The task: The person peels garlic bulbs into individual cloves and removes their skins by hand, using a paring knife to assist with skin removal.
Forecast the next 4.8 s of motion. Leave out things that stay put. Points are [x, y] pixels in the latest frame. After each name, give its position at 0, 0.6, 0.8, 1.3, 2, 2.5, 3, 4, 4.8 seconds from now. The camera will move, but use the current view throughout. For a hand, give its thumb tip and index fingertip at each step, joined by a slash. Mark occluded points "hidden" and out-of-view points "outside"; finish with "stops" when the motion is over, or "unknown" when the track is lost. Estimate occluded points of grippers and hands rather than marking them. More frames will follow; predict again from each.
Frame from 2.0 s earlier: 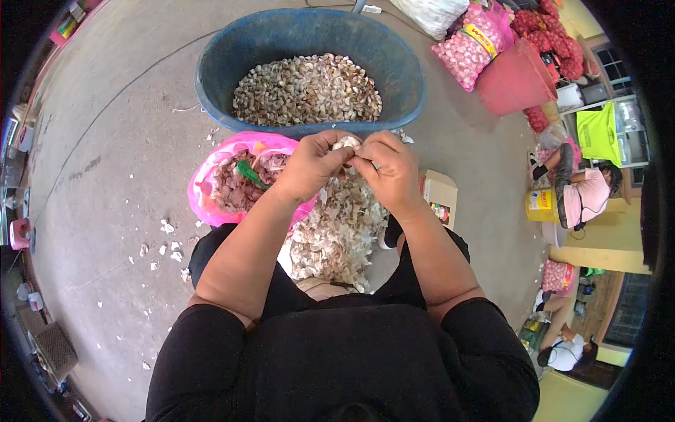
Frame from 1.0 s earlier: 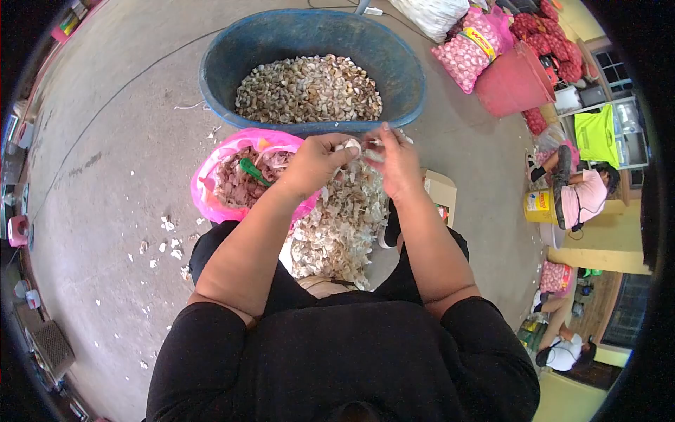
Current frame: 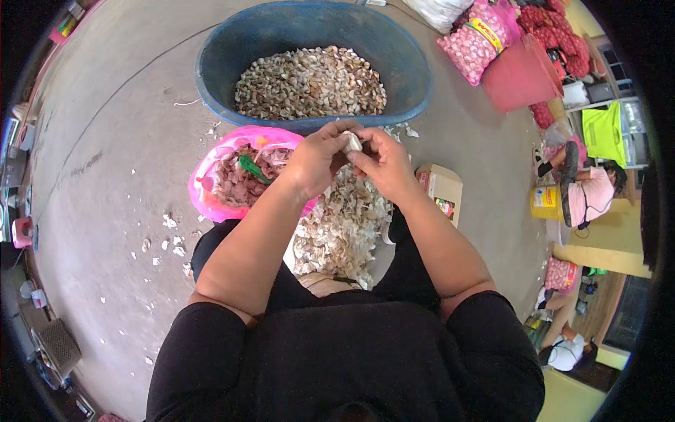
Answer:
white garlic bulb: [351, 142] [360, 150] [362, 155] [370, 160] [364, 152] [371, 147] [370, 149] [367, 149] [380, 147]
left hand: [344, 132]/[356, 122] [358, 139]/[356, 145] [357, 135]/[363, 149] [361, 142]/[371, 156] [351, 134]/[365, 145] [362, 147]/[364, 150] [362, 150]/[363, 143] [366, 162]/[363, 140] [371, 151]/[372, 143]
right hand: [351, 155]/[353, 140] [357, 157]/[361, 147] [356, 159]/[360, 150] [368, 161]/[372, 153] [378, 146]/[367, 150] [376, 154]/[370, 138] [372, 152]/[368, 141] [369, 150]/[370, 151] [376, 146]/[378, 146]

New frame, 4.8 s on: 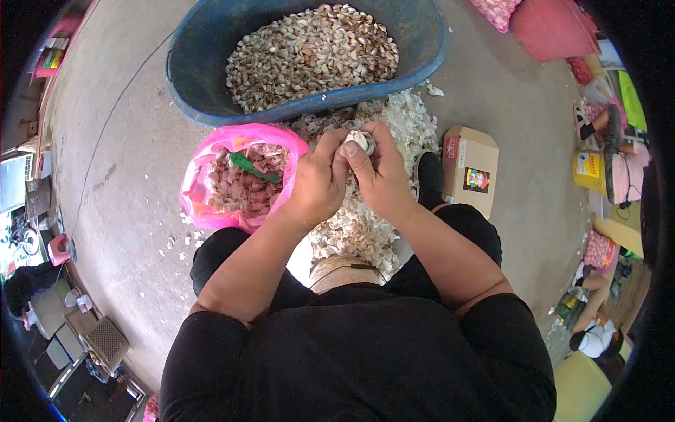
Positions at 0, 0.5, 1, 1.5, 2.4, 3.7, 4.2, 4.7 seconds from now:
white garlic bulb: [359, 142] [351, 143] [351, 145] [366, 141] [373, 147] [341, 137] [347, 137] [335, 147]
left hand: [347, 150]/[348, 138] [340, 131]/[346, 139] [326, 129]/[334, 142] [331, 134]/[336, 129] [277, 86]/[268, 74] [340, 135]/[337, 129] [347, 134]/[345, 133] [319, 129]/[339, 139]
right hand: [349, 145]/[358, 140] [358, 135]/[359, 134] [338, 144]/[344, 142] [345, 151]/[350, 146] [368, 130]/[359, 131] [343, 155]/[350, 156] [354, 145]/[358, 151] [347, 158]/[349, 165]

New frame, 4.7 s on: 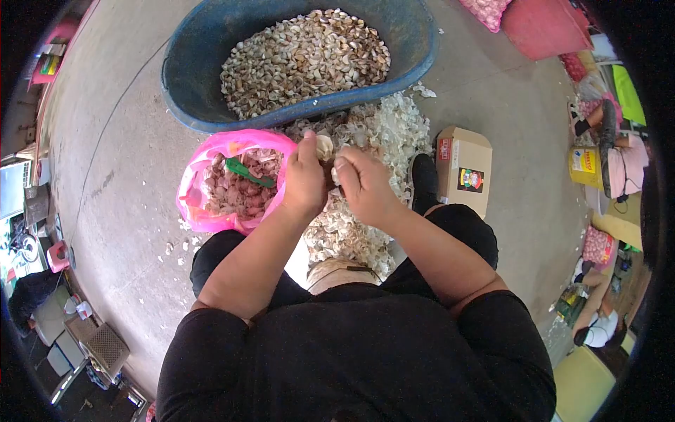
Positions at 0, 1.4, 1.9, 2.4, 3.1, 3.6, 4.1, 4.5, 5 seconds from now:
white garlic bulb: [325, 150] [334, 166] [342, 147] [336, 154] [342, 155] [339, 165] [366, 158] hidden hidden
left hand: [308, 133]/[329, 142] [344, 176]/[339, 166] [330, 149]/[344, 128] [324, 135]/[333, 135] [337, 148]/[343, 150] [332, 150]/[342, 157] [311, 129]/[322, 133] [344, 190]/[340, 165] [273, 237]/[259, 221]
right hand: [336, 160]/[338, 167] [337, 165]/[347, 161] [334, 150]/[343, 143] [330, 165]/[337, 155] [337, 167]/[356, 162] [328, 179]/[357, 177] [369, 130]/[357, 138] [340, 143]/[317, 154] [220, 176]/[222, 174]

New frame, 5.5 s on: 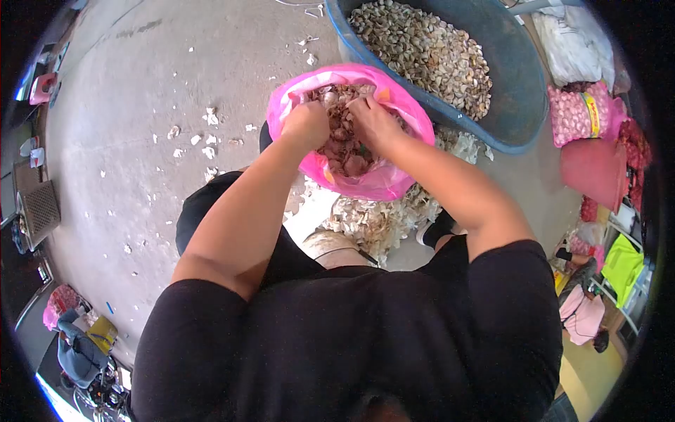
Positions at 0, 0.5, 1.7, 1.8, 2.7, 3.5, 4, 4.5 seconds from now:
green utility knife: [363, 127] [380, 143] [472, 171] [474, 172] [460, 173] [447, 164] [412, 169] [365, 137]
white garlic bulb: hidden hidden [465, 166] [468, 164] [460, 162] [462, 154] [479, 149] [484, 188]
left hand: [320, 124]/[316, 121] [306, 115]/[300, 98] [468, 151]/[465, 157] [473, 147]/[470, 155] [466, 139]/[467, 159] [459, 131]/[464, 150] [485, 121]/[489, 146] [500, 176]/[487, 175]
right hand: [362, 128]/[364, 119] [401, 154]/[411, 147] [484, 202]/[481, 203] [487, 201]/[484, 202] [486, 207]/[494, 185] [485, 206]/[492, 186] [453, 169]/[443, 153] [484, 193]/[485, 197]

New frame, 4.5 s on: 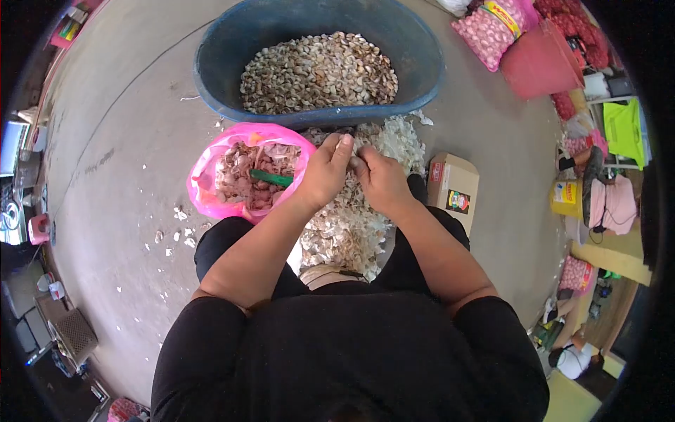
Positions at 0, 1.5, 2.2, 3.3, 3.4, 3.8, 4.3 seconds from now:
white garlic bulb: [351, 156] [357, 153] [361, 160] [367, 153] [371, 153] [368, 156] [370, 161]
left hand: [348, 137]/[353, 143] [346, 129]/[361, 147] [351, 137]/[360, 146] [361, 139]/[355, 146] [365, 140]/[358, 149] [358, 129]/[361, 147] [370, 144]/[362, 154]
right hand: [353, 161]/[362, 162] [369, 149]/[368, 167] [369, 145]/[367, 164] [360, 160]/[363, 148] [362, 160]/[368, 146] [361, 172]/[370, 151] [363, 175]/[375, 158]

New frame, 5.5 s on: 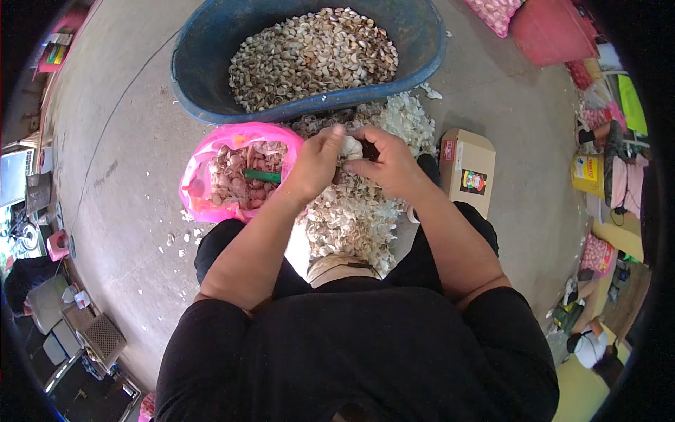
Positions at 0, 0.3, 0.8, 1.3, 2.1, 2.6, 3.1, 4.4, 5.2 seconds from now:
left hand: [346, 130]/[350, 147] [330, 122]/[344, 145] [329, 127]/[342, 141] [343, 137]/[348, 149] [341, 136]/[355, 145] [331, 136]/[347, 151] [341, 133]/[349, 144] [349, 151]/[351, 151] [346, 157]/[348, 153]
right hand: [347, 169]/[349, 144] [348, 178]/[352, 155] [343, 175]/[348, 149] [350, 171]/[349, 145] [346, 147]/[355, 148] [361, 137]/[355, 146] [362, 137]/[356, 128] [363, 134]/[357, 154] [360, 131]/[361, 136]

